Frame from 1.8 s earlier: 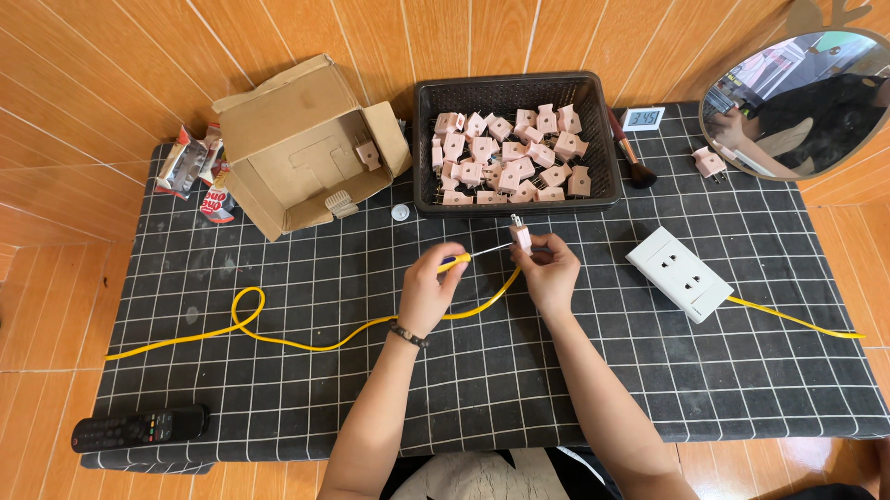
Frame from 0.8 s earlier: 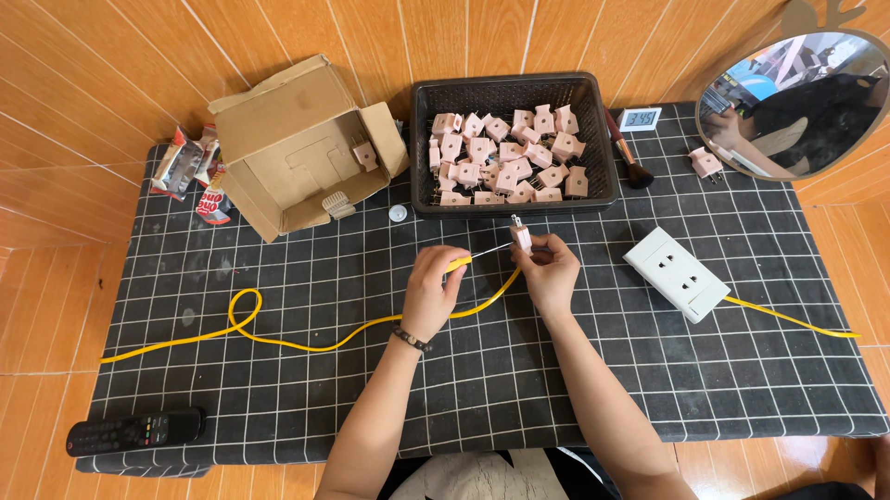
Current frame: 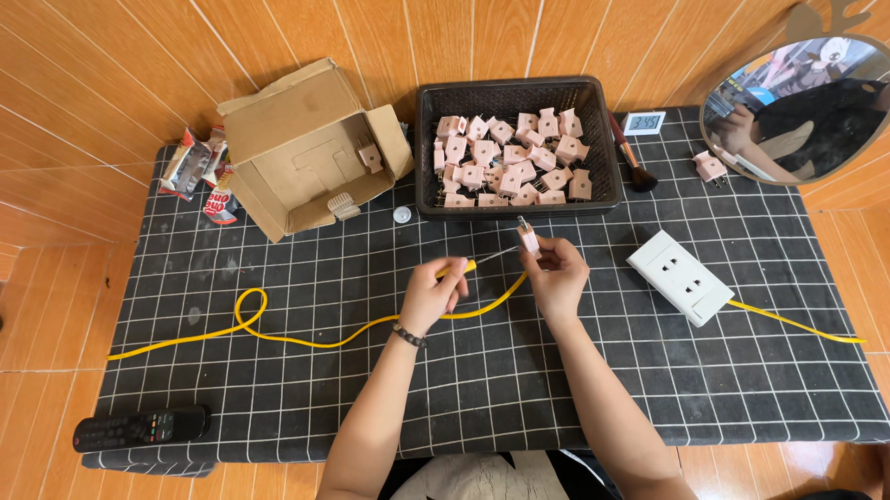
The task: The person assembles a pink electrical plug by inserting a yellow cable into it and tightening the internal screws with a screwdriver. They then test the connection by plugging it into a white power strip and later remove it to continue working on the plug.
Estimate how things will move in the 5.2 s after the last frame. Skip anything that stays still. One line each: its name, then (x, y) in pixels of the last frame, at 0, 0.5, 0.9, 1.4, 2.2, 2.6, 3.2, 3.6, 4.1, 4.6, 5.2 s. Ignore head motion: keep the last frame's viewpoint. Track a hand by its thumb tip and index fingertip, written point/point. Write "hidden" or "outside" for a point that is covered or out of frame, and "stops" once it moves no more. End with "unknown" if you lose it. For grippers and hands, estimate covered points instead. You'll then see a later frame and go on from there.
yellow-handled screwdriver: (473, 264) (474, 265) (475, 266) (475, 269) (438, 259) stops
pink plug with yellow cable: (530, 240) (531, 238) (528, 239) (524, 241) (532, 241) (546, 247) (516, 288) (520, 282) (521, 284) (495, 273) (517, 276)
white power strip: (681, 276) (681, 276) (681, 276) (681, 276) (681, 276) (681, 276) (681, 276) (681, 276) (677, 274) (538, 278) (531, 283)
left hand: (462, 261)/(470, 268) (454, 254)/(475, 263) (476, 275)/(479, 259) (473, 275)/(478, 265) (441, 266)/(441, 254) (545, 343)/(546, 339) (513, 300)/(518, 276) (512, 296)/(517, 280) (516, 296)/(519, 273) (492, 278)/(491, 261) (521, 285)/(523, 256)
right hand: (521, 250)/(535, 241) (523, 248)/(538, 239) (519, 251)/(533, 239) (514, 256)/(528, 240) (525, 245)/(525, 227) (552, 247)/(537, 231) (508, 253)/(508, 280) (614, 239)/(649, 224) (654, 245)/(688, 240) (523, 258)/(524, 252) (537, 259)/(518, 253)

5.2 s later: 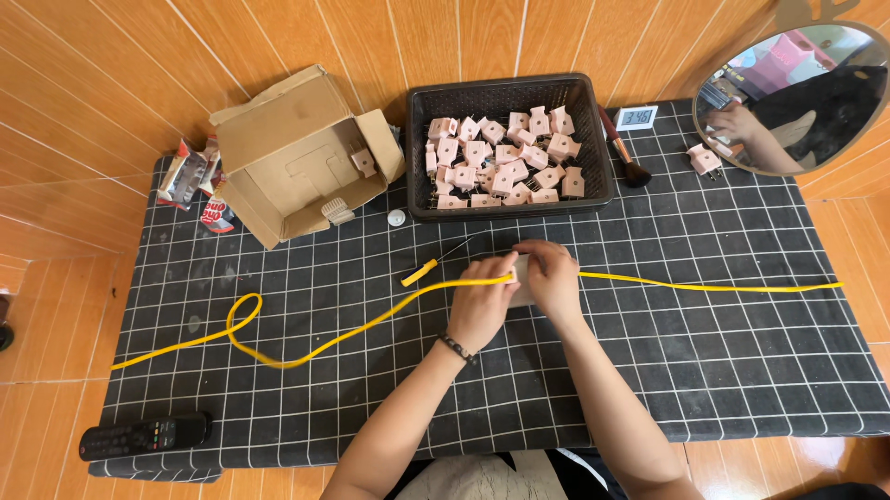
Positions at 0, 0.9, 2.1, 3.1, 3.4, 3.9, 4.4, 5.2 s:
pink plug with yellow cable: (510, 275) (485, 272) stops
white power strip: (526, 281) (526, 279) (504, 272) stops
left hand: (517, 283)/(517, 254) (512, 310)/(505, 245) (497, 300)/(483, 234) (497, 298)/(487, 241) (498, 299)/(487, 238) (499, 297)/(489, 241) (498, 297)/(489, 241) (499, 298)/(483, 231)
right hand: (533, 257)/(514, 251) (535, 251)/(525, 241) (524, 240)/(520, 237) (525, 242)/(520, 237) (525, 240)/(522, 231) (525, 242)/(520, 236) (526, 242)/(520, 236) (526, 242)/(524, 225)

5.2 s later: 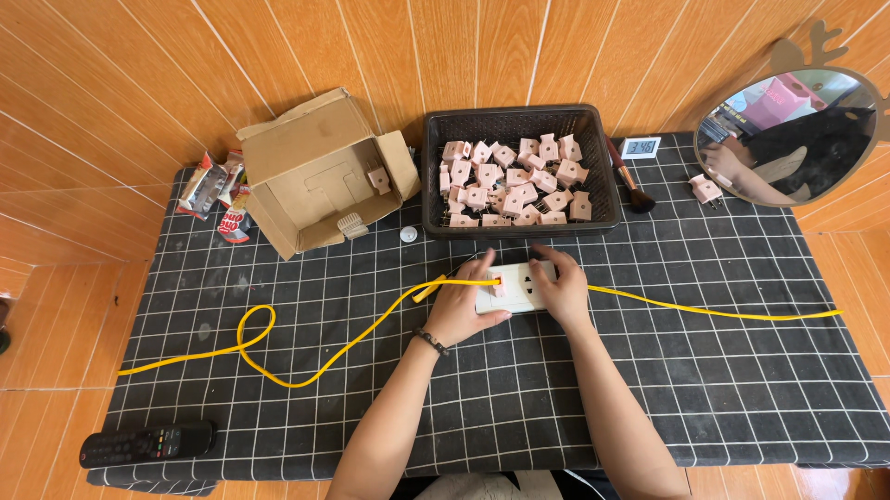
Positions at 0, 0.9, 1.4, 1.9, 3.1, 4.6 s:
right hand: (534, 262)/(532, 246) (534, 263)/(535, 246) (532, 262)/(532, 251) (532, 262)/(531, 251) (531, 265)/(546, 237) (537, 258)/(539, 266)

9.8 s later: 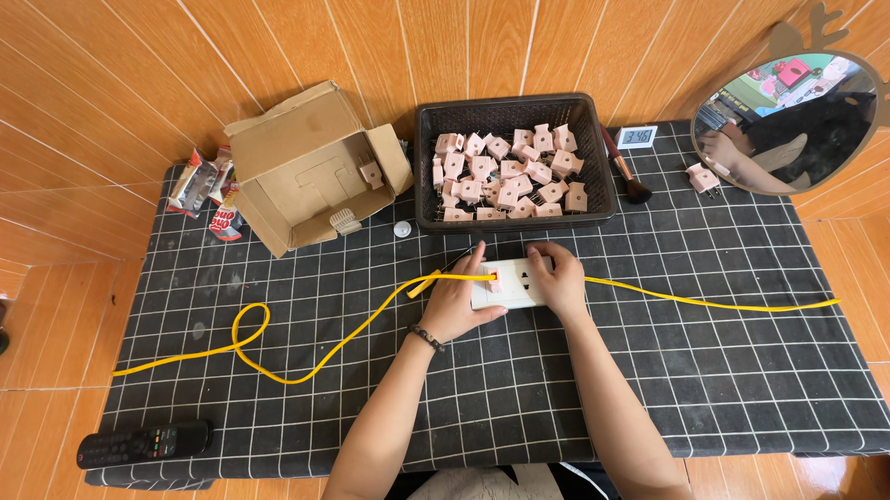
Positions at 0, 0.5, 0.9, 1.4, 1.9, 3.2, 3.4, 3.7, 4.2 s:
pink plug with yellow cable: (492, 281) (492, 281) (492, 281) (487, 281) (506, 283) stops
left hand: (503, 309)/(485, 243) (503, 310)/(484, 244) (503, 309)/(485, 244) (502, 290)/(494, 258) (524, 291)/(513, 271) (495, 290)/(490, 260) stops
right hand: (531, 249)/(528, 248) (532, 249)/(530, 241) (531, 248)/(526, 246) (528, 246)/(522, 261) (525, 247)/(515, 263) (520, 248)/(512, 263) (518, 253)/(512, 265) (514, 256)/(512, 266) (526, 247)/(510, 257)

